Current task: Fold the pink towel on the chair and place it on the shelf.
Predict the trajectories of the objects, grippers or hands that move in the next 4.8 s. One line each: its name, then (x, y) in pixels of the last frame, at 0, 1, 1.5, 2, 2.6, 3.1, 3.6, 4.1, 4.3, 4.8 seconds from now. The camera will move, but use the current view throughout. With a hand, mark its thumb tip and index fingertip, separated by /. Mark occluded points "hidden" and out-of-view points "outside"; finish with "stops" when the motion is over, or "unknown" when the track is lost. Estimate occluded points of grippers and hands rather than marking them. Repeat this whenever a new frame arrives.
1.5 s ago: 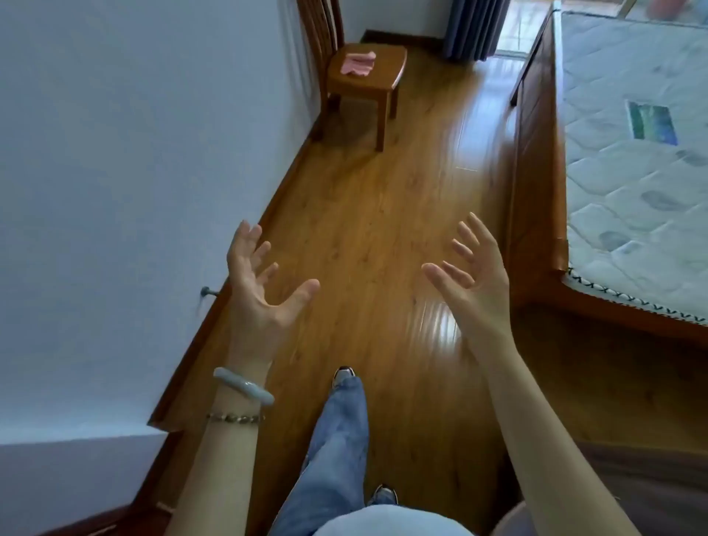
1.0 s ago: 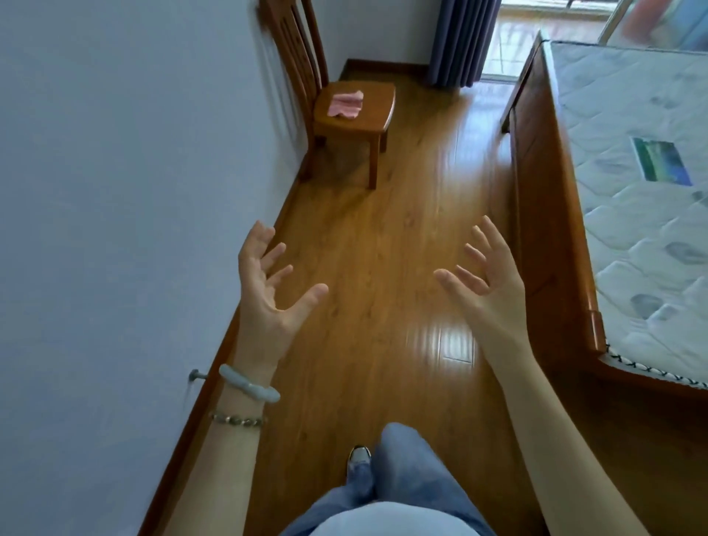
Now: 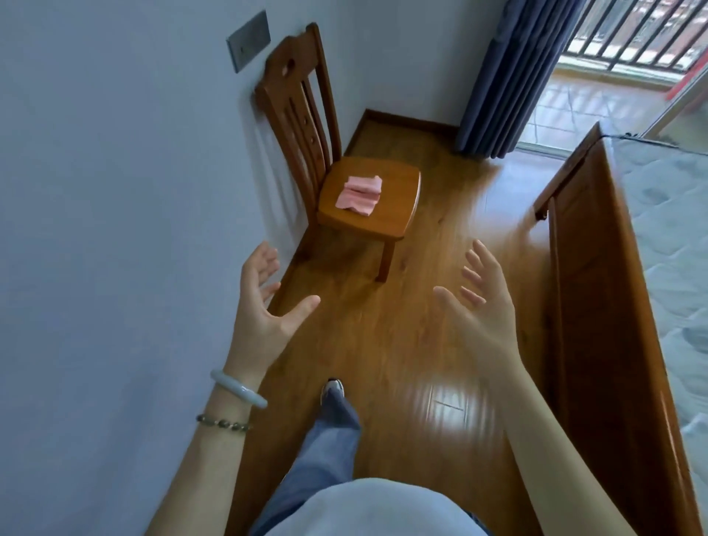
pink towel: (360, 195) (360, 195) (360, 195) (360, 195) (360, 195) (360, 195) (362, 192) (360, 184) (363, 180) (368, 197)
left hand: (318, 295)/(273, 241) (346, 78)/(321, 50) (350, 46)/(332, 25) (360, 63)/(347, 47) (354, 151)/(344, 144) (349, 195)/(340, 193) (350, 183)/(353, 181) (355, 174)/(355, 177) (343, 167)/(344, 170) (343, 189)/(337, 187)
right hand: (433, 286)/(474, 238) (404, 81)/(425, 58) (397, 57)/(418, 40) (388, 69)/(406, 63) (369, 141)/(370, 137) (355, 177)/(357, 180) (357, 185)/(354, 188) (368, 177)/(365, 174) (386, 171)/(384, 168) (388, 196)/(398, 197)

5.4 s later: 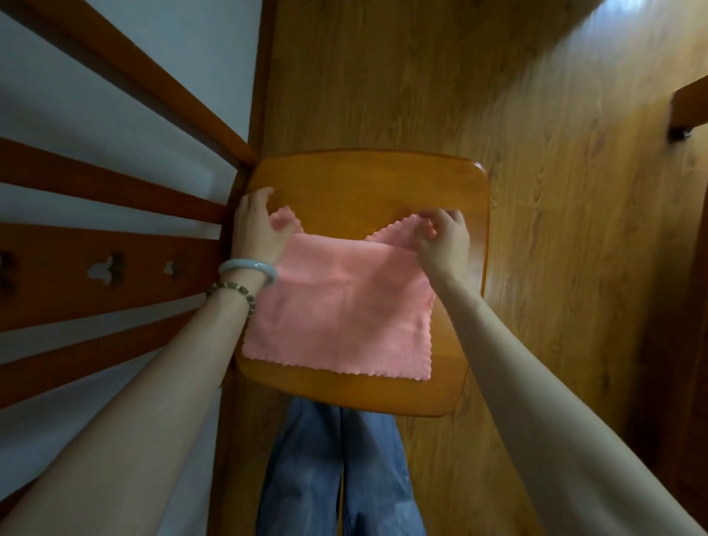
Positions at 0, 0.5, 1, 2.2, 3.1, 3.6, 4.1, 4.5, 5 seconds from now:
pink towel: (343, 301) (352, 268) (354, 266) (351, 315) (351, 315) (351, 315) (348, 314) (348, 320) (380, 320)
left hand: (294, 216)/(272, 190) (259, 176)/(259, 181) (270, 182)/(274, 182) (250, 340)/(258, 334) (351, 338)/(335, 283) (272, 305)/(244, 290) (268, 297)/(255, 299) (288, 297)/(276, 299) (327, 311)/(338, 304)
right hand: (424, 225)/(419, 214) (451, 190)/(452, 194) (443, 193)/(442, 191) (450, 351)/(457, 343) (365, 329)/(373, 285) (364, 338)/(366, 293) (356, 356)/(356, 319) (346, 333)/(348, 309) (397, 316)/(397, 291)

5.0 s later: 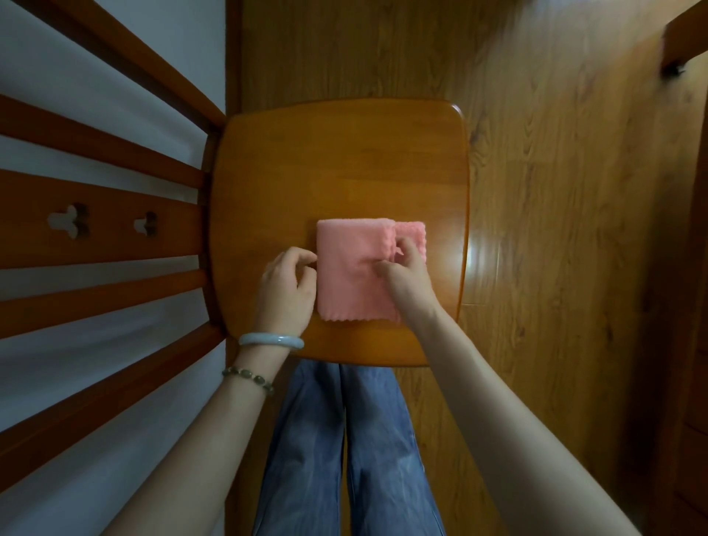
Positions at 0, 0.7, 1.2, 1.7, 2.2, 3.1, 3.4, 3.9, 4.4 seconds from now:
left hand: (306, 261)/(317, 255) (373, 279)/(366, 231) (368, 281)/(356, 235) (343, 250)/(332, 251) unknown
right hand: (378, 263)/(377, 238) (383, 277)/(387, 240) (389, 285)/(400, 246) (397, 274)/(402, 275) unknown

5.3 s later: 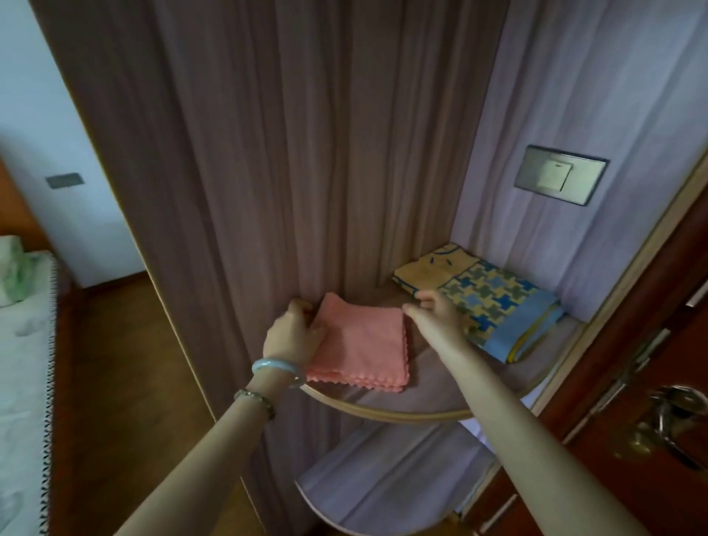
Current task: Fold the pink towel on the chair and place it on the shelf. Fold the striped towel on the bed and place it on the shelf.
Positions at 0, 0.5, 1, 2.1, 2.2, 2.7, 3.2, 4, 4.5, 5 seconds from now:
left hand: (324, 318)/(312, 312) (352, 340)/(343, 309) (60, 444)/(21, 364) unknown
right hand: (404, 309)/(412, 299) (358, 332)/(365, 304) outside unknown

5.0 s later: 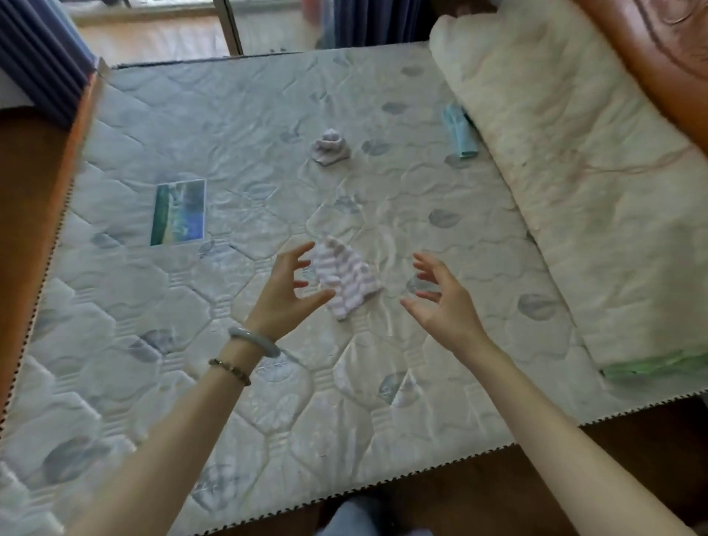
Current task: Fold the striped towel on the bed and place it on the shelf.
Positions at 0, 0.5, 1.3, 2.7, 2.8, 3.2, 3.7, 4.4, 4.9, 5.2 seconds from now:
striped towel: (345, 276) (345, 276) (347, 276) (355, 263) (359, 286) (365, 322) (362, 316) (362, 318) (362, 318) (363, 312)
left hand: (333, 289)/(313, 241) (332, 253)/(326, 238) (325, 264)/(329, 255) (322, 280)/(322, 279) (328, 309)/(329, 308) (335, 342)/(332, 342) (321, 303)/(319, 304) (355, 326)/(352, 309) (331, 323)/(319, 324) (335, 311)/(330, 312)
right hand: (399, 297)/(412, 253) (382, 266)/(386, 248) (338, 306)/(342, 303) (402, 283)/(393, 279) (407, 307)/(397, 306) (409, 336)/(406, 331) (390, 290)/(394, 290) (371, 324)/(366, 307) (357, 325)/(361, 309) (355, 310)/(355, 300)

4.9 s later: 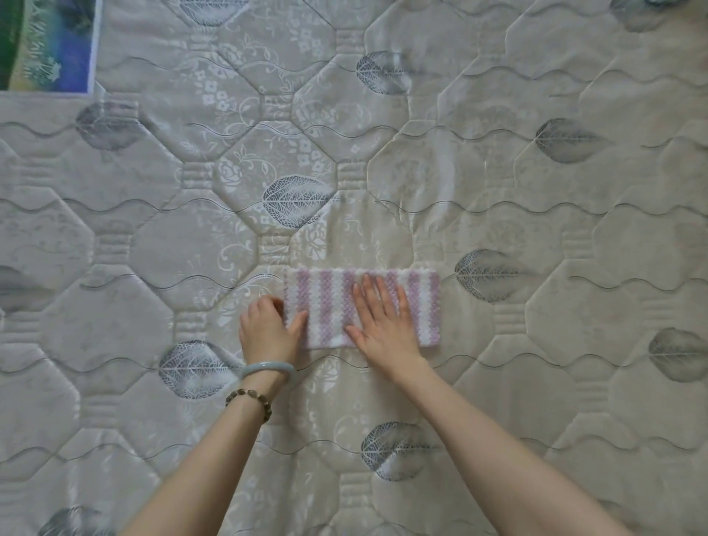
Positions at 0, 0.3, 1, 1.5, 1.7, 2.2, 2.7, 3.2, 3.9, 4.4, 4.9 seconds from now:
striped towel: (361, 307) (363, 307) (399, 309) (398, 306) (398, 306) (398, 306) (395, 308) (179, 322) hidden hidden hidden
left hand: (303, 310)/(283, 307) (310, 300)/(301, 300) (374, 319)/(360, 283) (398, 337)/(385, 291) (403, 334)/(390, 290) (398, 321)/(370, 272) (385, 308)/(370, 310) (108, 313)/(128, 329) unknown
right hand: (349, 321)/(364, 287) (346, 310)/(353, 283) (429, 302)/(435, 288) (404, 316)/(412, 278) (403, 316)/(415, 278) (418, 307)/(428, 279) (414, 304)/(422, 304) (214, 300)/(230, 283) unknown

